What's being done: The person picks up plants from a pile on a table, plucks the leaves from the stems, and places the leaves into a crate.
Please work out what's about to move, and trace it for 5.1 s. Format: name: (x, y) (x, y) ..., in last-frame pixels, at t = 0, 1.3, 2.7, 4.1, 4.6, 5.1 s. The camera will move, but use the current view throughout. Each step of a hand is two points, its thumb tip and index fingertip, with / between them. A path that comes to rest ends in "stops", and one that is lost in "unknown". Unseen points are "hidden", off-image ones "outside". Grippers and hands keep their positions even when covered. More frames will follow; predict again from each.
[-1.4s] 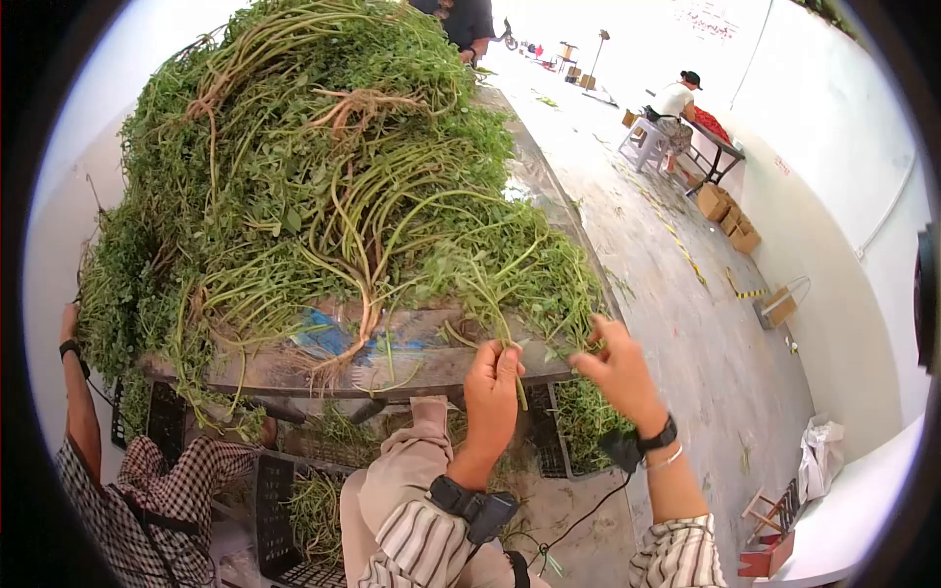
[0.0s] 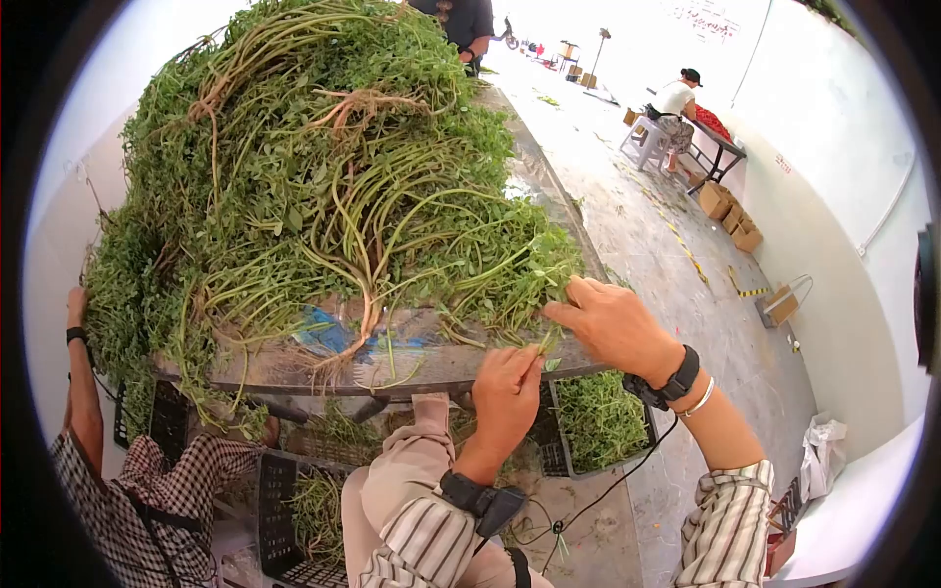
leafy green sprig: (551, 312) (597, 360) hidden hidden hidden hidden
left hand: (540, 361)/(537, 350) (574, 378)/(570, 348) (506, 349)/(514, 360) (492, 340)/(512, 339) (520, 346)/(529, 352) (525, 347)/(522, 353)
right hand: (577, 325)/(553, 310) (615, 364)/(622, 370) (584, 314)/(580, 304) (552, 303)/(547, 290) (564, 356)/(547, 335) (571, 313)/(574, 305)

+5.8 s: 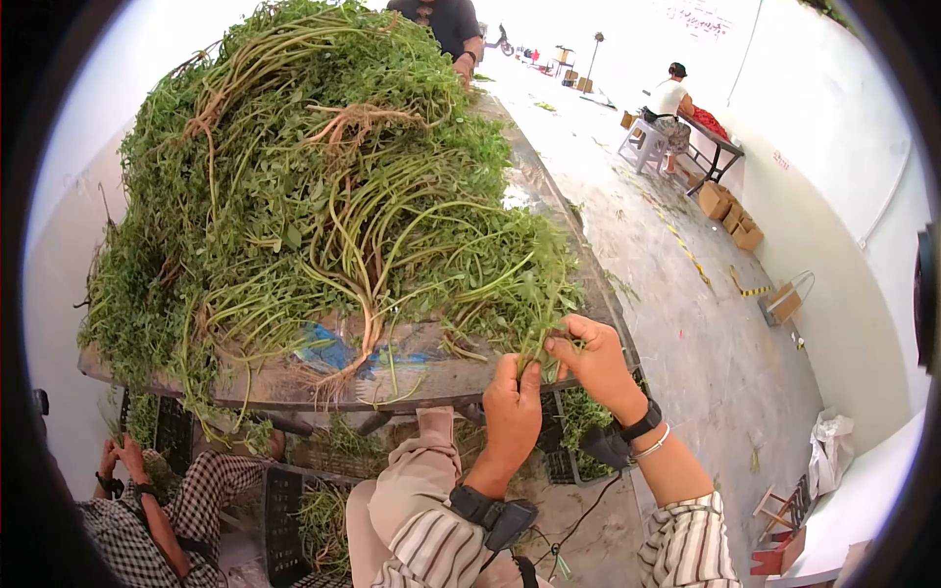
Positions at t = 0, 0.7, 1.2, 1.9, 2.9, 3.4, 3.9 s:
leafy green stem: (541, 312) (542, 307) (574, 309) (585, 320) (588, 356) (587, 359) (579, 366)
left hand: (535, 363)/(529, 368) (528, 363)/(530, 371) (543, 368)/(545, 377) (554, 370)/(556, 379) (566, 378)/(564, 384) (565, 382)/(565, 389) (572, 388)/(565, 382)
right hand: (546, 348)/(548, 339) (672, 379)/(673, 361) (634, 330)/(627, 318) (610, 329)/(604, 327) (625, 344)/(620, 326) (672, 359)/(672, 348) (578, 387)/(577, 374)

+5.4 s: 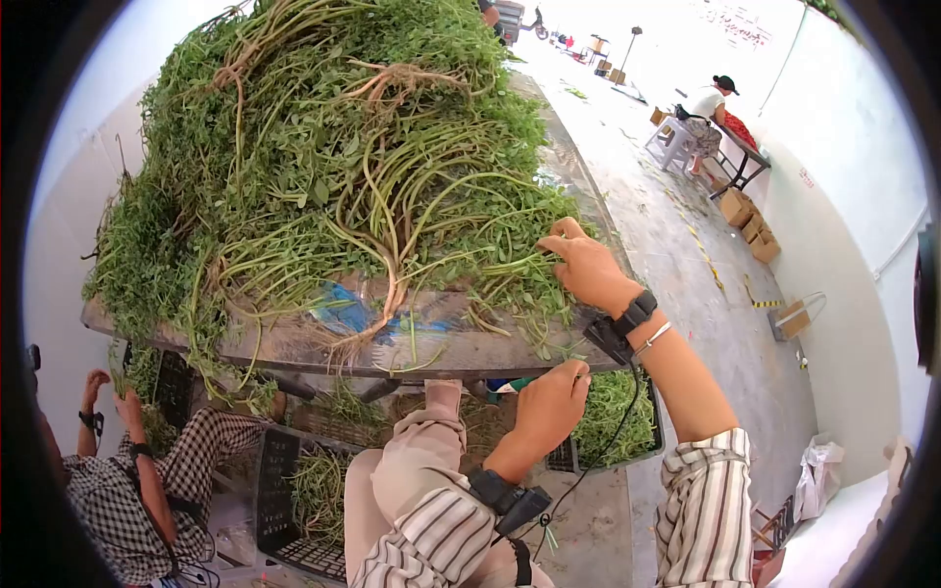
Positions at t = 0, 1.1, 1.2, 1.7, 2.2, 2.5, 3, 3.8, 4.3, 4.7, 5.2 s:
branched leafy green sprig: (541, 272) (549, 294) (549, 298) (542, 291) (532, 282) (527, 282) (506, 265) (501, 261) (546, 261) (552, 276) (561, 282)
left hand: (584, 379)/(581, 368) (542, 338)/(522, 316) (544, 337)/(532, 318) (543, 336)/(540, 330) (527, 331)/(540, 329) (522, 327)/(532, 340) (494, 317)/(510, 318) (493, 318)/(510, 318) (540, 334)/(542, 333) (553, 341)/(552, 342) (550, 336)/(558, 338)
right hand: (559, 266)/(546, 249) (578, 279)/(560, 269) (572, 287)/(553, 278) (559, 285)/(537, 276) (566, 291)/(549, 277) (557, 305)/(544, 288) (589, 321)/(577, 307) (586, 286)/(576, 269) (542, 299)/(544, 299) (542, 315)/(560, 326) (550, 326)/(555, 332)

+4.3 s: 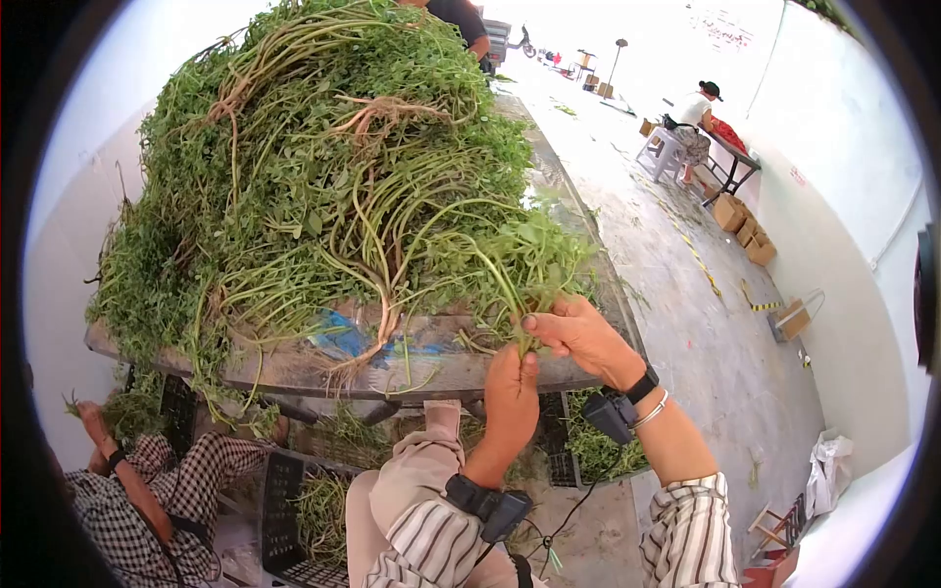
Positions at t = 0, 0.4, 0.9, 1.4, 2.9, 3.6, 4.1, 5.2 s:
branched leafy green sprig: (529, 282) (537, 296) (545, 301) (562, 302) (579, 319) (571, 323) (572, 322) (572, 343)
left hand: (528, 353)/(530, 351) (541, 359)/(541, 360) (537, 354)/(546, 356) (550, 363)/(557, 360) (554, 367)/(557, 363) (553, 373)/(554, 349) (552, 360)/(556, 341) (558, 371)/(570, 376)
right hand: (526, 319)/(529, 319) (528, 335)/(546, 345) (535, 345)/(540, 350) (557, 333)/(564, 330) (583, 331)/(591, 342) (558, 359)/(556, 349) (564, 354)/(556, 348) (578, 364)/(570, 371)

